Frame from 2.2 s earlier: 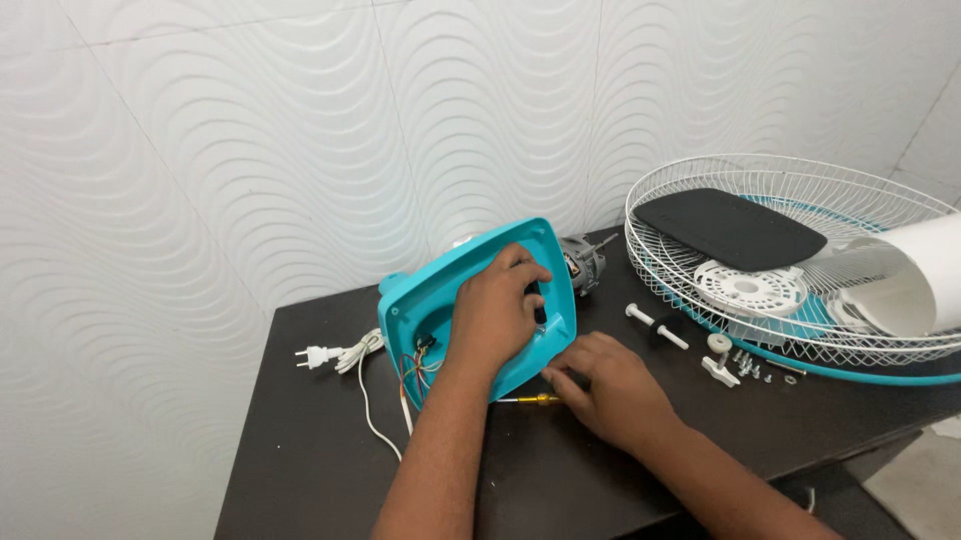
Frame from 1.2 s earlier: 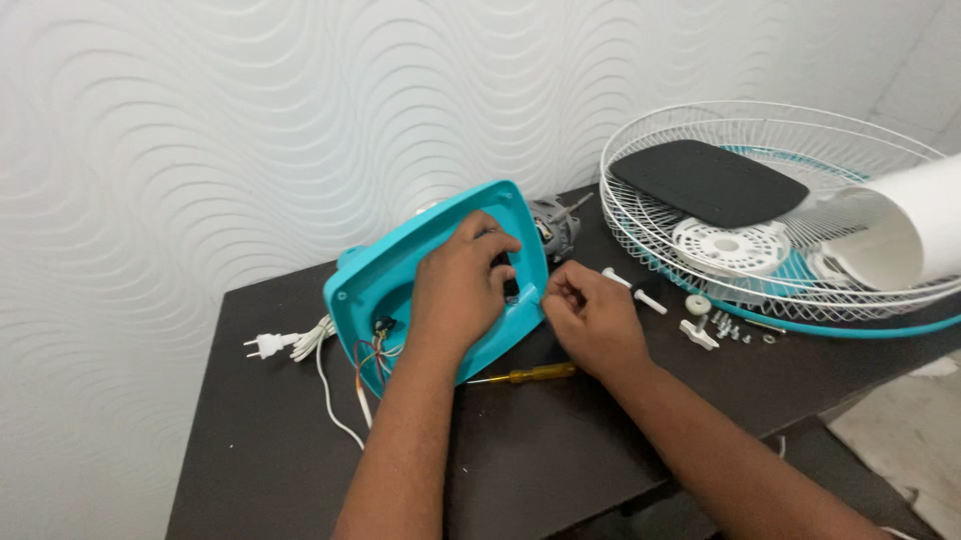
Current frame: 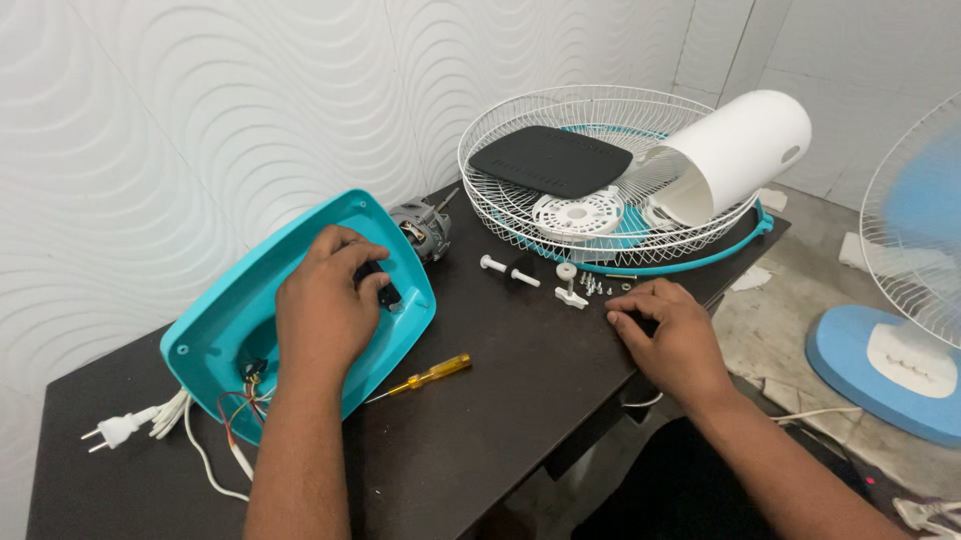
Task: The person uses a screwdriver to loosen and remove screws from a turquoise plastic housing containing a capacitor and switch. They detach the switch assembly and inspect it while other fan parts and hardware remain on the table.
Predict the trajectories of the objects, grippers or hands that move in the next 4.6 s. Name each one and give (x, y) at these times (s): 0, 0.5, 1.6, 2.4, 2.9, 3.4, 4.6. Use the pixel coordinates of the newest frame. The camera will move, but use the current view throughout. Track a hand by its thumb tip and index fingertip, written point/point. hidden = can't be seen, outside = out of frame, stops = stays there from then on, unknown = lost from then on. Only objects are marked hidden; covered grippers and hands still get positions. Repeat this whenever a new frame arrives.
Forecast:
left hand: (385, 280)/(382, 257) (386, 276)/(383, 255) (387, 278)/(385, 259) (387, 278)/(384, 257) (387, 276)/(384, 256) (385, 277)/(383, 257) (334, 245)/(336, 228)
right hand: (615, 318)/(612, 304) (628, 348)/(624, 328) (605, 355)/(604, 317) (606, 350)/(611, 310) (604, 348)/(607, 306) (605, 350)/(608, 306) (358, 228)/(348, 226)

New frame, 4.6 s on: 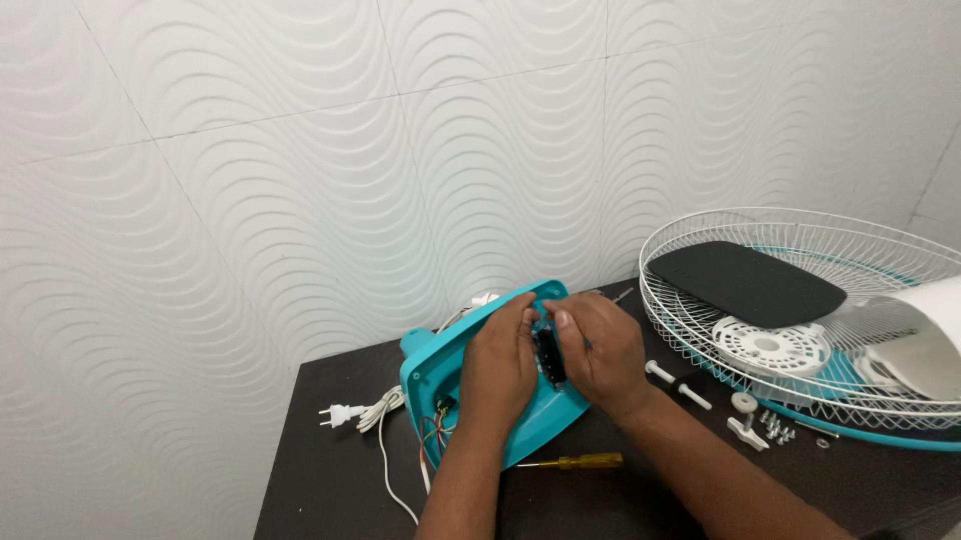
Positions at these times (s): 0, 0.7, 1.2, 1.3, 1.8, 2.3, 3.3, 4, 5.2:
black switch assembly with four white buttons: (550, 354) (548, 336) (556, 337) (568, 331) (574, 302) (557, 299) (546, 298) stops
left hand: (531, 316)/(532, 299) (505, 313)/(521, 301) (524, 308)/(520, 294) (530, 310)/(522, 298) (564, 320)/(540, 297) (549, 310)/(531, 292) (552, 318)/(518, 284) (555, 322)/(522, 280) (554, 327)/(526, 289)
right hand: (559, 308)/(548, 302) (540, 355)/(552, 318) (565, 329)/(558, 299) (581, 304)/(561, 293) (585, 304)/(581, 284) (590, 298)/(564, 272) (576, 311)/(567, 277) (567, 320)/(568, 288) (568, 328)/(567, 283)

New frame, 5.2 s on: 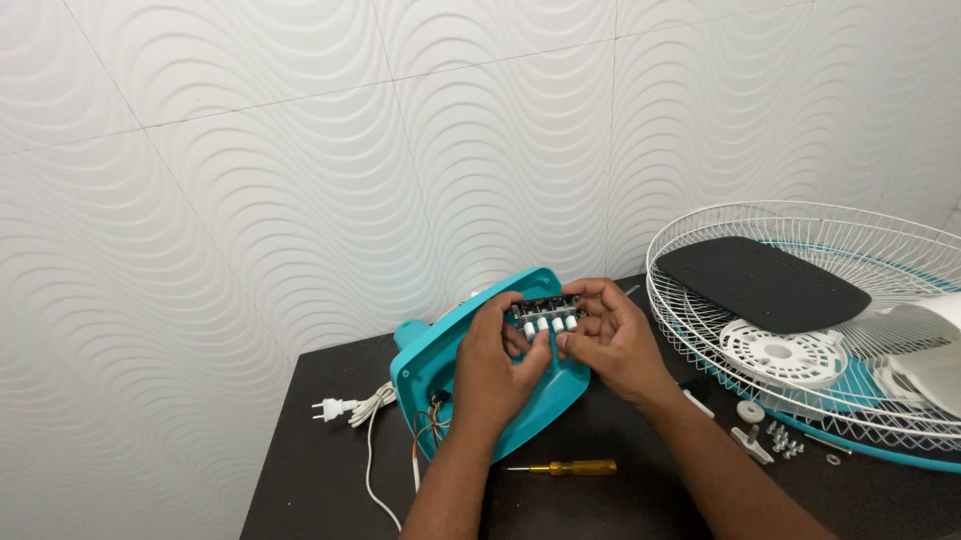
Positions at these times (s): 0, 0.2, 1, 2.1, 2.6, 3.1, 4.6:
right hand: (563, 338)/(565, 291) (567, 332)/(570, 292) (558, 336)/(565, 289) (566, 331)/(569, 277) (564, 326)/(562, 289) (582, 326)/(566, 285) (569, 326)/(569, 289)

